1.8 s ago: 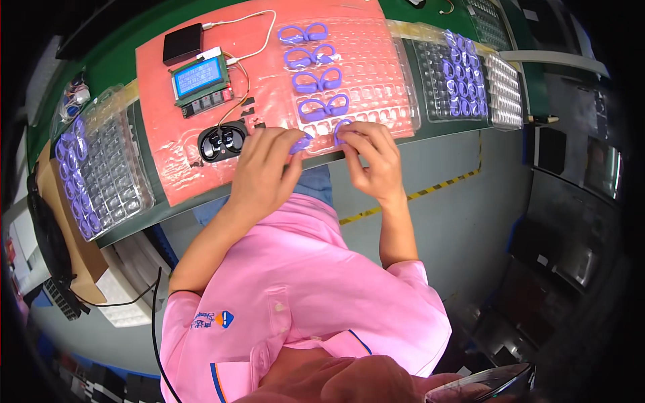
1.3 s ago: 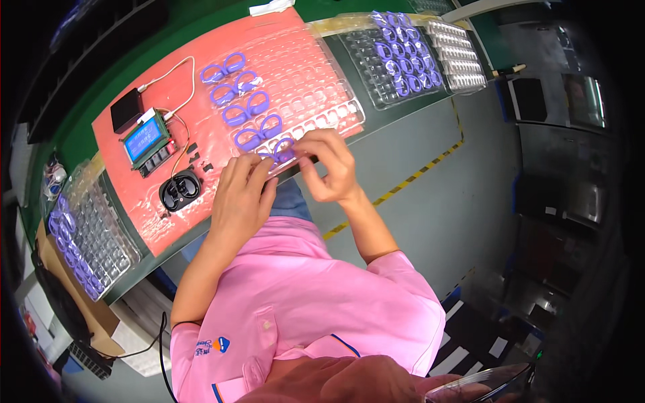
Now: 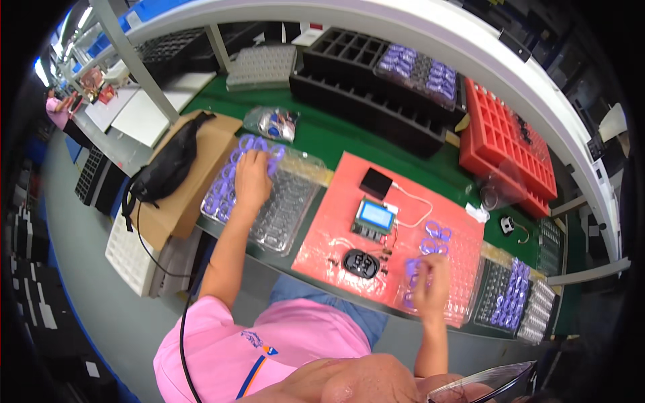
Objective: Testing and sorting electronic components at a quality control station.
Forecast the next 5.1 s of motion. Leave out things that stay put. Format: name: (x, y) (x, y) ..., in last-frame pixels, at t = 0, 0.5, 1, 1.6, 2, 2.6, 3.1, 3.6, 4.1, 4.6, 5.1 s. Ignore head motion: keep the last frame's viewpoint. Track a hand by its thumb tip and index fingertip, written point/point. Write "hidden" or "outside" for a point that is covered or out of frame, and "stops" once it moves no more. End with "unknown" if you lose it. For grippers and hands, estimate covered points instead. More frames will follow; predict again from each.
purple ear-hook earbud: hidden (351, 257) (355, 261) (355, 259) (353, 263) (354, 262) (356, 265) (354, 251) (462, 233) (465, 245) (469, 247)
purple ear-hook earbud: (413, 267) (367, 266) (369, 267) (369, 262) (369, 265) (369, 263) (372, 265) (432, 263) (482, 249) stops
left hand: (263, 166)/(268, 158) (345, 247)/(349, 243) (348, 254)/(353, 247) (352, 265)/(359, 252) (352, 270)/(358, 255) (352, 269)/(359, 254) (355, 270)/(363, 257) (347, 256)/(353, 247) (457, 235)/(463, 225) (460, 243)/(467, 236) (461, 250)/(467, 240)
right hand: (424, 265)/(424, 261) (378, 265)/(377, 258) (373, 268)/(374, 258) (367, 267)/(370, 257) (365, 270)/(368, 260) (363, 269)/(368, 258) (362, 269)/(369, 259) (414, 265)/(425, 257) (473, 252)/(478, 244) stops

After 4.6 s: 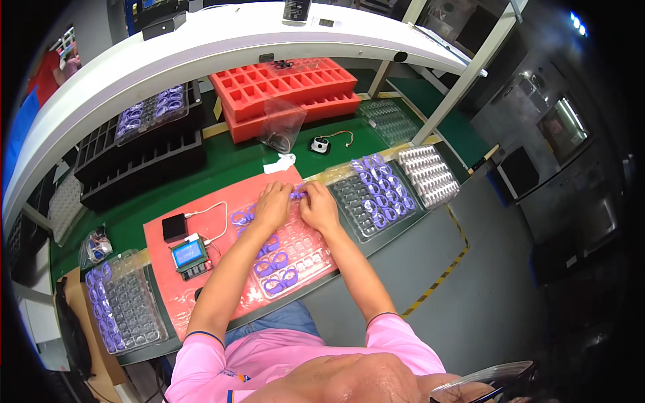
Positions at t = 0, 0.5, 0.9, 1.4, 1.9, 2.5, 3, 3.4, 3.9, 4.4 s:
purple ear-hook earbud: (106, 269) (106, 269) (106, 269) (106, 269) (106, 269) (106, 269) (110, 270) (164, 279) (216, 293) (212, 297)
purple ear-hook earbud: hidden hidden (355, 164) (355, 164) (359, 165) (350, 149) (251, 240) (214, 292) (206, 294) (207, 294)
left hand: (288, 198)/(289, 187) (289, 205)/(285, 194) (251, 252)/(241, 256) (192, 305)/(189, 312) (126, 308)/(127, 306) (101, 281)/(96, 277) (106, 271)/(105, 264) (156, 279)/(156, 274) (209, 296)/(207, 291) (203, 295)/(202, 288)
right hand: (304, 197)/(303, 190) (304, 195)/(302, 189) (307, 191)/(307, 187) (312, 190)/(313, 188) (370, 158)/(368, 153) (361, 145)/(363, 141) (262, 237)/(261, 232) (226, 286)/(224, 280) (228, 291)/(220, 283) (224, 292)/(217, 283)

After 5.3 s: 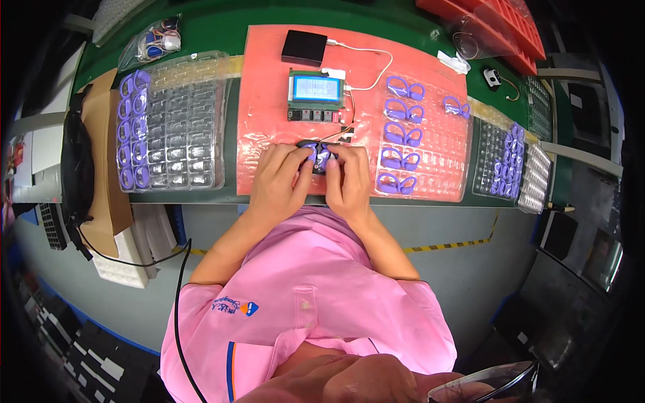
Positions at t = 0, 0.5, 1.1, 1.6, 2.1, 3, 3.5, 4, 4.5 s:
purple ear-hook earbud: (311, 154) (312, 157) (313, 158) (311, 159) (315, 161) (450, 120) (449, 128) (449, 123) (452, 122)
purple ear-hook earbud: (324, 156) (321, 158) (325, 157) (324, 157) (330, 161) (459, 127) (458, 129) (460, 127) (464, 129)
left hand: (307, 165)/(308, 152) (309, 169)/(309, 149) (311, 170)/(310, 146) (312, 171)/(312, 147) (310, 169)/(314, 149) (437, 120)/(449, 111) (436, 126)/(443, 122) (432, 127)/(443, 123) (430, 122)/(440, 119)
right hand: (332, 159)/(333, 145) (324, 169)/(321, 151) (328, 166)/(330, 148) (324, 165)/(325, 148) (325, 164)/(333, 152) (455, 135)/(457, 124) (451, 134)/(454, 126) (453, 132)/(458, 125) (456, 132)/(463, 130)

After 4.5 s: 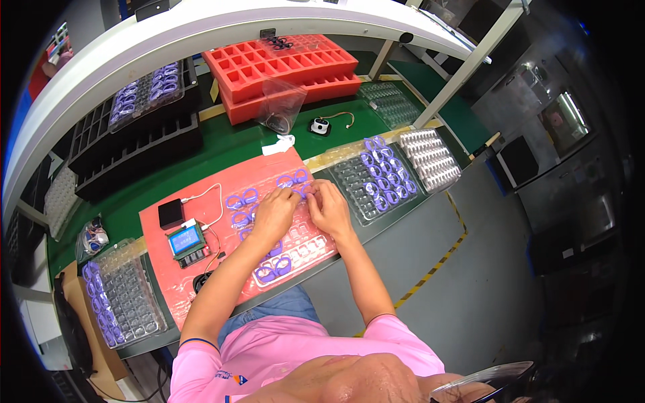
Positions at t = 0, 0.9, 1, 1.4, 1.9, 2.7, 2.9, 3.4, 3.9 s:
purple ear-hook earbud: (119, 334) (119, 334) (119, 334) (119, 334) (119, 334) (119, 334) (119, 334) (124, 330) (136, 309)
purple ear-hook earbud: hidden hidden hidden hidden (373, 186) (340, 179) (308, 187) (267, 218) (223, 276)
left hand: (289, 205)/(296, 196) (248, 176)/(251, 170) (250, 175)/(252, 169) (239, 174)/(243, 167) (237, 175)/(241, 163) (175, 254)/(168, 246) (136, 294)/(130, 289) (120, 333)/(117, 329) (131, 315)/(127, 309)
right hand: (311, 196)/(313, 189) (388, 177)/(389, 177) (384, 183)/(386, 180) (380, 185)/(378, 181) (377, 182)/(375, 180) (344, 173)/(344, 168) (314, 179)/(313, 174) (270, 211)/(267, 206) (228, 268)/(224, 263)

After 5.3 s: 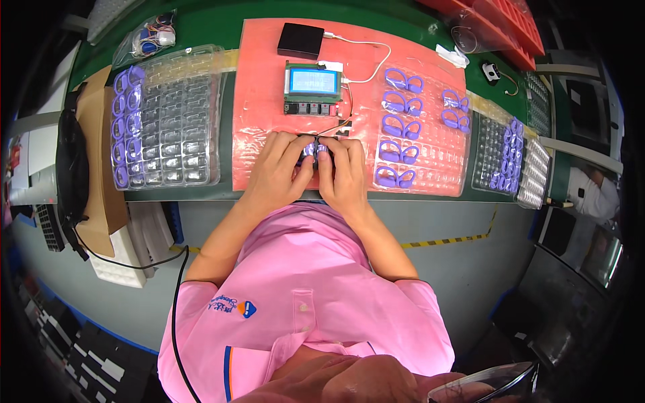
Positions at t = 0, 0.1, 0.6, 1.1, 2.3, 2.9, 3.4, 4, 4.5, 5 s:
purple ear-hook earbud: (308, 151) (309, 150) (310, 150) (310, 151) (294, 147) (426, 132) (445, 140) (445, 138) (450, 141) (450, 141)
purple ear-hook earbud: (321, 149) (322, 148) (323, 149) (322, 149) (332, 157) (456, 140) (458, 145) stops
left hand: (308, 158)/(309, 138) (308, 159)/(309, 139) (309, 159)/(309, 138) (309, 159)/(311, 137) (296, 158)/(298, 139) (416, 138)/(429, 125) (436, 143)/(450, 135) (435, 147)/(446, 134) (426, 144)/(430, 132) (193, 116)/(187, 135)
right hand: (322, 154)/(325, 139) (322, 154)/(325, 139) (322, 154)/(325, 141) (323, 153)/(325, 139) (336, 159)/(344, 146) (451, 148)/(456, 138) (452, 149)/(460, 139) (453, 150)/(458, 140) (497, 167)/(500, 158) (498, 184)/(501, 178)

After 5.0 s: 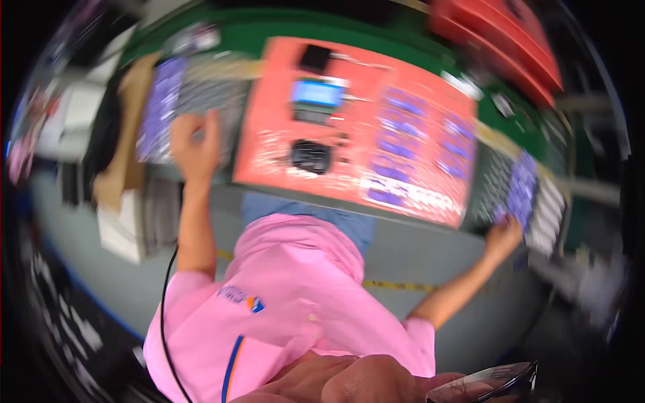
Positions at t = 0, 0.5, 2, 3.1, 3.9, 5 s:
purple ear-hook earbud: hidden (164, 129) (302, 152) (304, 157) stops
purple ear-hook earbud: (502, 215) (515, 202) (317, 157) (317, 162) stops
left hand: (211, 112)/(204, 127) (162, 124)/(159, 120) (300, 163)/(304, 148) (304, 169)/(308, 150) stops
right hand: (504, 218)/(507, 213) (522, 199)/(527, 195) (320, 161)/(320, 148) (318, 164)/(321, 153) stops

